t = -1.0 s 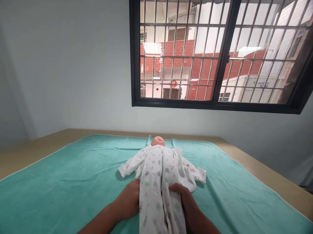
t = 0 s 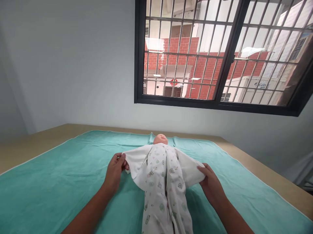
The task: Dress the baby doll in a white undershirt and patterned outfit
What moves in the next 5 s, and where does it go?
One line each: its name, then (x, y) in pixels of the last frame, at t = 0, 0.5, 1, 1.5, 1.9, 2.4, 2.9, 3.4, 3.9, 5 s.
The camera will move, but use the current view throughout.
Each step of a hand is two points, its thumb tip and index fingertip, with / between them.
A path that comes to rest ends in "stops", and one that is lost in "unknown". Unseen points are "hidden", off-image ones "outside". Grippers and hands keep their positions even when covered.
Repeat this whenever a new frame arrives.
left hand: (124, 153)/(125, 157) (144, 168)/(143, 173) (161, 167)/(159, 171) (158, 154)/(161, 162) (162, 141)/(160, 147) (160, 140)/(160, 142) (163, 140)/(163, 141) (163, 140)/(162, 143) (164, 137)/(162, 141) (162, 142)/(162, 140)
right hand: (200, 165)/(200, 167) (177, 161)/(176, 159) (165, 174)/(162, 160) (181, 157)/(180, 155) (164, 145)/(167, 147) (166, 141)/(166, 143) (165, 141)/(165, 144) (163, 141)/(162, 143) (161, 142)/(161, 145) (164, 143)/(162, 144)

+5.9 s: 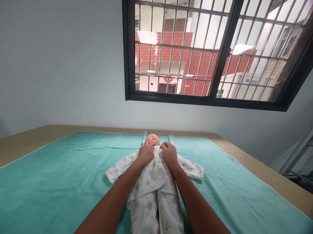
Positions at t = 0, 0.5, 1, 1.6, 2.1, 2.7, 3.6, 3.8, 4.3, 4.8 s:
left hand: (153, 147)/(157, 146) (153, 148)/(156, 146) (152, 148)/(157, 147) (152, 148)/(155, 147) (152, 148)/(156, 148) (152, 151)/(154, 154) (157, 151)/(158, 152) (157, 150)/(157, 150) (157, 152)/(155, 152) (156, 152)/(154, 148)
right hand: (163, 147)/(159, 149) (159, 154)/(155, 152) (161, 154)/(157, 155) (161, 155)/(156, 156) (159, 153)/(156, 157) (159, 152)/(157, 156) (161, 149)/(159, 151) (160, 150)/(159, 152) (160, 153)/(157, 153) (160, 154)/(156, 151)

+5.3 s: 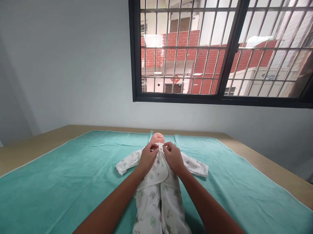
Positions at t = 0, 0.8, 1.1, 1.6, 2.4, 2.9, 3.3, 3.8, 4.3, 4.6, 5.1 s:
left hand: (158, 150)/(159, 148) (158, 162)/(158, 162) (160, 160)/(160, 162) (160, 160)/(161, 159) (161, 162)/(162, 161) (161, 162)/(162, 162) (161, 162)/(162, 162) (159, 162)/(159, 159) stops
right hand: (166, 150)/(163, 150) (165, 161)/(167, 165) (167, 159)/(168, 163) (164, 159)/(164, 165) (166, 160)/(166, 165) (164, 161)/(164, 167) (164, 164)/(164, 166) (162, 163)/(163, 166) (162, 163)/(163, 165) stops

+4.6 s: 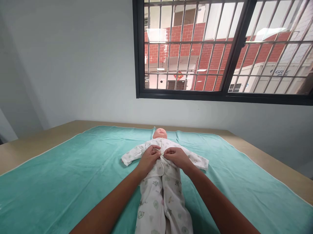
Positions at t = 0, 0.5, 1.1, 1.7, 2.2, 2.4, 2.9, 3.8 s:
left hand: (161, 153)/(161, 149) (161, 154)/(162, 150) (162, 153)/(162, 150) (162, 153)/(162, 150) (162, 153)/(162, 151) (162, 153)/(162, 151) (160, 177)/(161, 173) (157, 170)/(158, 175)
right hand: (165, 156)/(165, 156) (166, 153)/(165, 155) (166, 154)/(163, 153) (167, 155)/(165, 155) (167, 155)/(166, 156) (169, 156)/(167, 156) (169, 175)/(168, 171) (175, 170)/(179, 174)

